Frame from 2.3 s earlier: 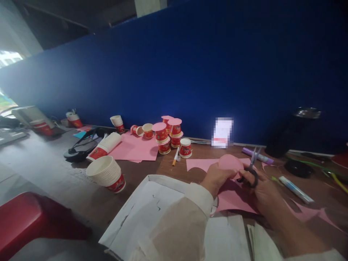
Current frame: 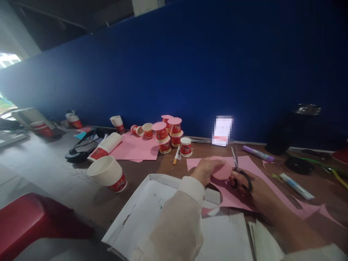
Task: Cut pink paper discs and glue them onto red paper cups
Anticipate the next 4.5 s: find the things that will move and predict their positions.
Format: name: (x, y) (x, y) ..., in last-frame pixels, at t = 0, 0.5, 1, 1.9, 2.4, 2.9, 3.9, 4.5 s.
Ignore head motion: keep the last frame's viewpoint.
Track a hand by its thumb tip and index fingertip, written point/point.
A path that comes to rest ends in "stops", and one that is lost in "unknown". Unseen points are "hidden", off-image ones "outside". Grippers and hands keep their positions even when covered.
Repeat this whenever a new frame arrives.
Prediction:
pink paper disc: (221, 168) (216, 165) (216, 166) (214, 166) (215, 167) (215, 166) (217, 167) (217, 168)
black-handled scissors: (238, 170) (236, 172) (234, 174) (236, 178) stops

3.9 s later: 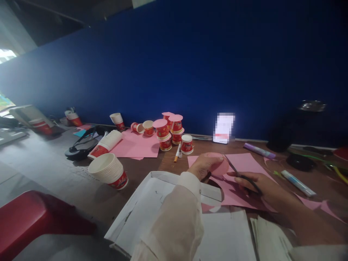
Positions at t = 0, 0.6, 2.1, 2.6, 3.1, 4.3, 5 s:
pink paper disc: (219, 165) (219, 165) (222, 166) (227, 170) (228, 162) (218, 153) (219, 153)
black-handled scissors: (238, 175) (239, 175) (246, 168) (246, 167) (251, 165) (236, 170) (236, 170)
left hand: (226, 158)/(223, 157) (227, 160)/(225, 159) (226, 161)/(225, 158) (233, 167)/(233, 164) (235, 167)/(232, 162) (224, 153)/(222, 154) (226, 152)/(222, 154)
right hand: (232, 178)/(227, 179) (232, 176)/(229, 180) (233, 169)/(233, 164) (233, 170)/(233, 162) (238, 166)/(238, 159) (229, 170)/(224, 168) (228, 169)/(226, 168)

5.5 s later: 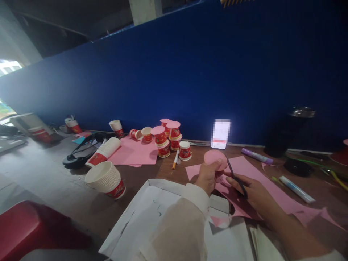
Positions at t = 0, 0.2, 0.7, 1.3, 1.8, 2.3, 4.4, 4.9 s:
pink paper disc: (216, 159) (216, 160) (216, 159) (216, 160) (216, 159) (216, 160) (233, 170) (235, 165)
black-handled scissors: (234, 176) (233, 176) (233, 176) (233, 176) (233, 176) (233, 176) hidden (255, 169)
left hand: (224, 157)/(220, 160) (223, 156)/(219, 160) (224, 157)/(219, 160) (224, 156)/(219, 160) (223, 157)/(219, 160) (223, 157)/(219, 160) (241, 180)/(238, 176) (240, 169)/(236, 166)

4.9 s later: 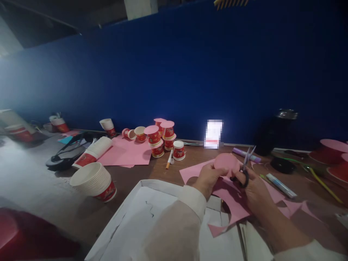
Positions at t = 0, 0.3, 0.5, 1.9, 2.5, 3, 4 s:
pink paper disc: (226, 164) (218, 162) (215, 160) hidden (211, 160) stops
black-handled scissors: (244, 167) (235, 170) (232, 169) (227, 174) stops
left hand: (231, 168)/(227, 165) (227, 162)/(223, 165) (222, 159)/(219, 162) unknown
right hand: (230, 170)/(232, 169) (223, 171)/(226, 174) (225, 169)/(224, 175) (220, 173)/(224, 185) (220, 173)/(225, 186) (219, 173)/(224, 185) (220, 173)/(218, 173)

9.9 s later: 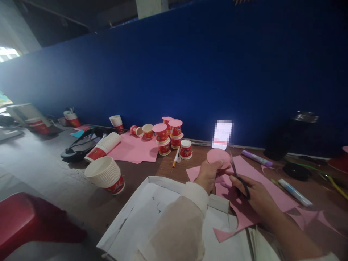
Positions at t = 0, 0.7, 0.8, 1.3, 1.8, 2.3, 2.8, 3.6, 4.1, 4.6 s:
left hand: (226, 159)/(224, 159) (226, 159)/(224, 159) (226, 159)/(224, 159) (225, 161)/(224, 159) (226, 160)/(224, 159) (226, 160)/(224, 159) (224, 160)/(225, 159) (223, 160)/(222, 157) (223, 159)/(221, 158) (220, 154)/(215, 156)

